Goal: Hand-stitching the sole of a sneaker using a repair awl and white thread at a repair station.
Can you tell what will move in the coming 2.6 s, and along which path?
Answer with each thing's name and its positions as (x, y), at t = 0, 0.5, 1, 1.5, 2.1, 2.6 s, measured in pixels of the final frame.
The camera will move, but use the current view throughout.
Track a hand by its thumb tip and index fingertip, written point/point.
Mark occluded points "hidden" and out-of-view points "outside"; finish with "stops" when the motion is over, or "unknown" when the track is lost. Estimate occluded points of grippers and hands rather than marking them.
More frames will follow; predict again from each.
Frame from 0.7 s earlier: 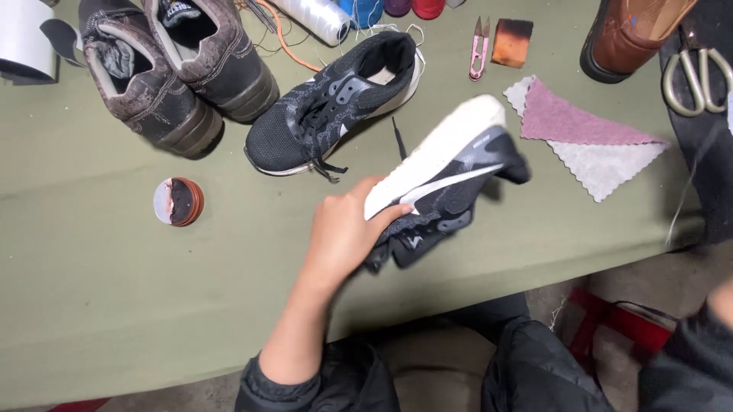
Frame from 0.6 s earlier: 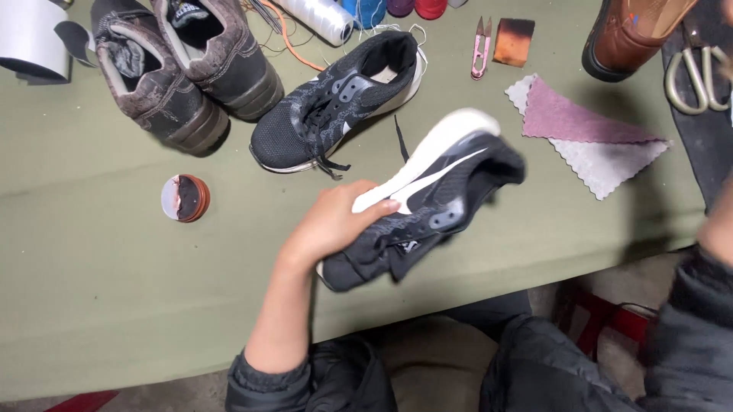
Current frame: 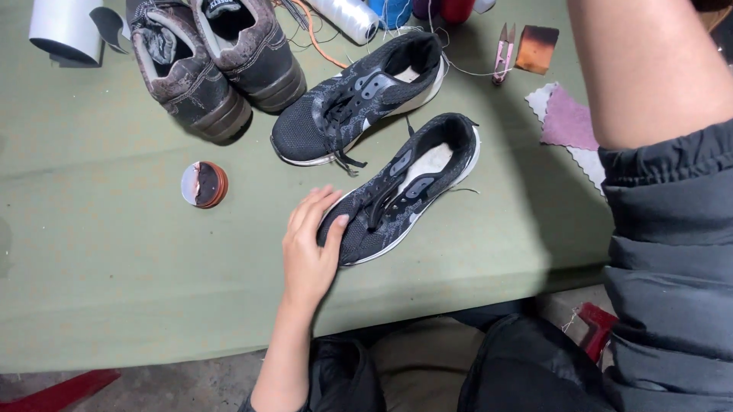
black sneaker with white sole: (359, 100) (359, 100) (367, 104) (383, 110) (380, 110) (349, 99)
wooden-handled repair awl: hidden (552, 51) (496, 75) (486, 87) (553, 56) (531, 159)
loose white thread: (460, 66) (459, 69) (444, 42) (424, 37) (460, 37) (448, 48)
left hand: (347, 216)/(341, 194) (366, 194)/(327, 147) (349, 146)/(345, 141) (369, 173)/(337, 125) (347, 159)/(320, 111) (370, 204)/(331, 156)
right hand: (641, 23)/(661, 43) (513, 49)/(524, 46) (468, 75)/(465, 62) (466, 102)/(473, 93) outside (506, 148)/(500, 129)

